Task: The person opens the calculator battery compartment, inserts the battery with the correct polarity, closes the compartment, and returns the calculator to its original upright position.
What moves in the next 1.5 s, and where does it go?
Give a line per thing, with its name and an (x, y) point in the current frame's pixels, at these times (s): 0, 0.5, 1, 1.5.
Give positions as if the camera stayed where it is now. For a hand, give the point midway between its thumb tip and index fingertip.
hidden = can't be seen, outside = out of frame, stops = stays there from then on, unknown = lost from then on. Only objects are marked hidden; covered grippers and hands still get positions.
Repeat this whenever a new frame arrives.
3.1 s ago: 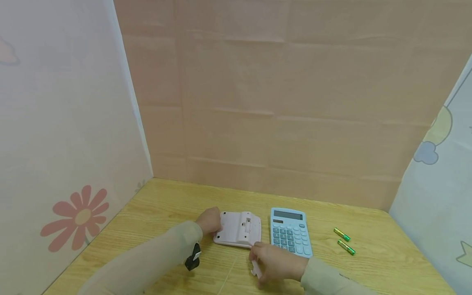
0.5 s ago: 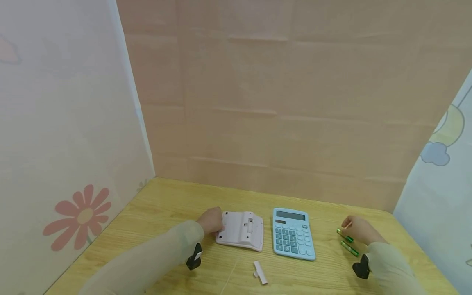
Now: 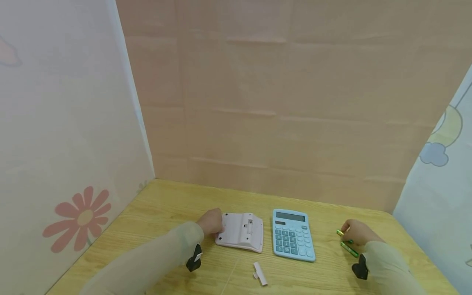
green and gold battery: (344, 236) (344, 236) (343, 235) (323, 217)
right hand: (349, 239) (347, 238) (346, 237) (325, 218)

